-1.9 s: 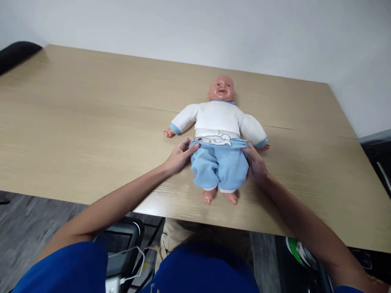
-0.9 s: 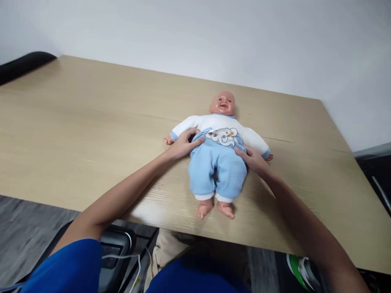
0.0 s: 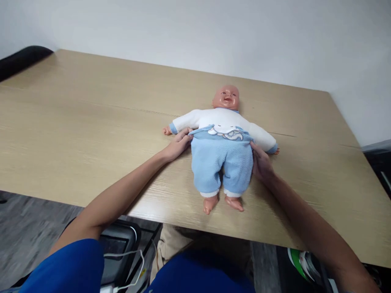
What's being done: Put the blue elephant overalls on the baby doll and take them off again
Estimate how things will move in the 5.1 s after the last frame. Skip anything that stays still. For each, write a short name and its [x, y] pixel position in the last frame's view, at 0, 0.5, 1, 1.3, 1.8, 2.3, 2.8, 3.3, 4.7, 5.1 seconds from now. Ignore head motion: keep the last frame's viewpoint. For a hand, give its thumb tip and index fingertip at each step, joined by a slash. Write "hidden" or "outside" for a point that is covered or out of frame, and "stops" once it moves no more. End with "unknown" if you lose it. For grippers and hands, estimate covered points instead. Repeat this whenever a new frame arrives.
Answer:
baby doll in white top: [224, 142] [219, 152] [219, 147] [220, 146] [219, 147] [219, 148] [219, 148] [221, 149] [218, 149] [216, 148]
blue elephant overalls: [222, 159] [216, 171] [216, 163] [217, 161] [217, 163] [217, 164] [219, 160] [219, 164] [214, 164] [213, 163]
left hand: [198, 135]/[191, 139] [204, 140]/[197, 138] [199, 138]/[192, 142] [199, 131]/[197, 133] [199, 132]/[194, 136] [193, 129]/[190, 135] [193, 128]/[191, 130] [192, 134]/[191, 134] [187, 116]/[184, 123] [193, 114]/[190, 121]
right hand: [248, 141]/[239, 140] [240, 150]/[243, 154] [240, 147]/[242, 154] [244, 139]/[235, 139] [242, 142]/[239, 142] [243, 142]/[244, 146] [239, 114]/[243, 125] [187, 127]/[183, 123] [196, 128]/[207, 124] [199, 124]/[211, 123]

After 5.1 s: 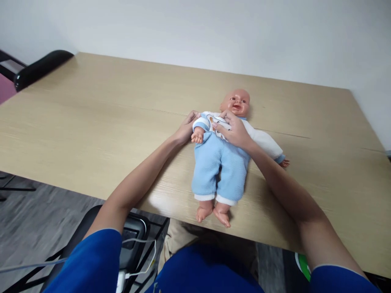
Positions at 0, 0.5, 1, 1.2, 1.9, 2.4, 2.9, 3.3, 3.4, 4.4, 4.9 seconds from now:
right hand: [208, 124]/[221, 123] [211, 120]/[222, 121] [218, 116]/[227, 119] [219, 116]/[228, 119] [230, 121]/[236, 125] [260, 156]/[268, 141] [274, 145]/[287, 128] [248, 137]/[251, 126] [250, 137]/[250, 128] [258, 129]/[256, 139] unknown

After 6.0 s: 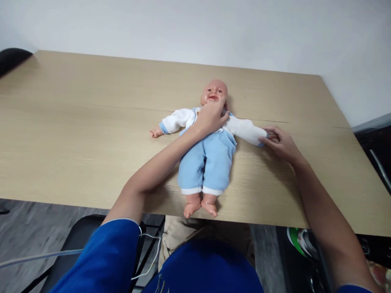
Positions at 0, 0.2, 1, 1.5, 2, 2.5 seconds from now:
baby doll in white top: [208, 140] [209, 140] [210, 142] [209, 140] [208, 140] [201, 132]
left hand: [225, 113]/[227, 108] [227, 113]/[229, 107] [231, 130]/[234, 125] [241, 137]/[246, 121] [238, 126]/[242, 115] [209, 94]/[212, 90]
right hand: [259, 138]/[260, 131] [253, 142]/[257, 133] [236, 139]/[242, 133] [249, 140]/[258, 132] [244, 145]/[247, 128] [217, 122]/[210, 125]

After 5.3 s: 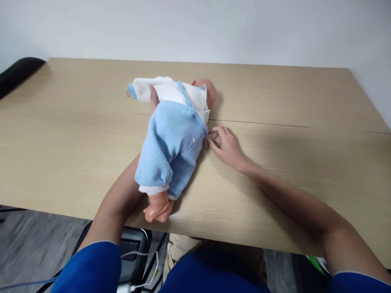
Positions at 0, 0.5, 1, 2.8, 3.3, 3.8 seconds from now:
baby doll in white top: hidden hidden [206, 133] [232, 158] outside [210, 291]
blue elephant overalls: [172, 146] [186, 149] [202, 151] [230, 171] outside [250, 264]
right hand: [209, 141]/[209, 137] [248, 163]/[262, 170] [253, 164]/[269, 173] [258, 148]/[258, 134] outside outside

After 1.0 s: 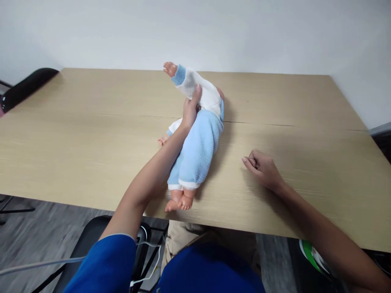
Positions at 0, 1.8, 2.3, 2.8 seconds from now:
baby doll in white top: [201, 132] [222, 152] outside [204, 277]
blue elephant overalls: [197, 148] [222, 165] outside [247, 269]
left hand: [203, 85]/[207, 88] [205, 118]/[204, 119] unknown
right hand: [243, 158]/[257, 166] [243, 141]/[245, 131] outside/[269, 274] outside/[202, 288]

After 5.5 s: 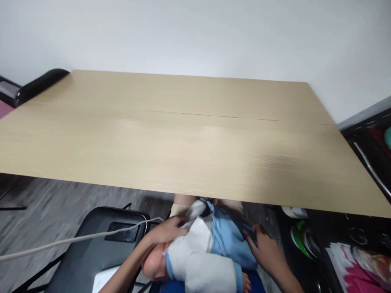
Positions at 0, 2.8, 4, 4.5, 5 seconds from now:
baby doll in white top: [199, 251] hidden [216, 163] [213, 156] [211, 146]
blue elephant overalls: [231, 238] hidden [238, 210] hidden hidden

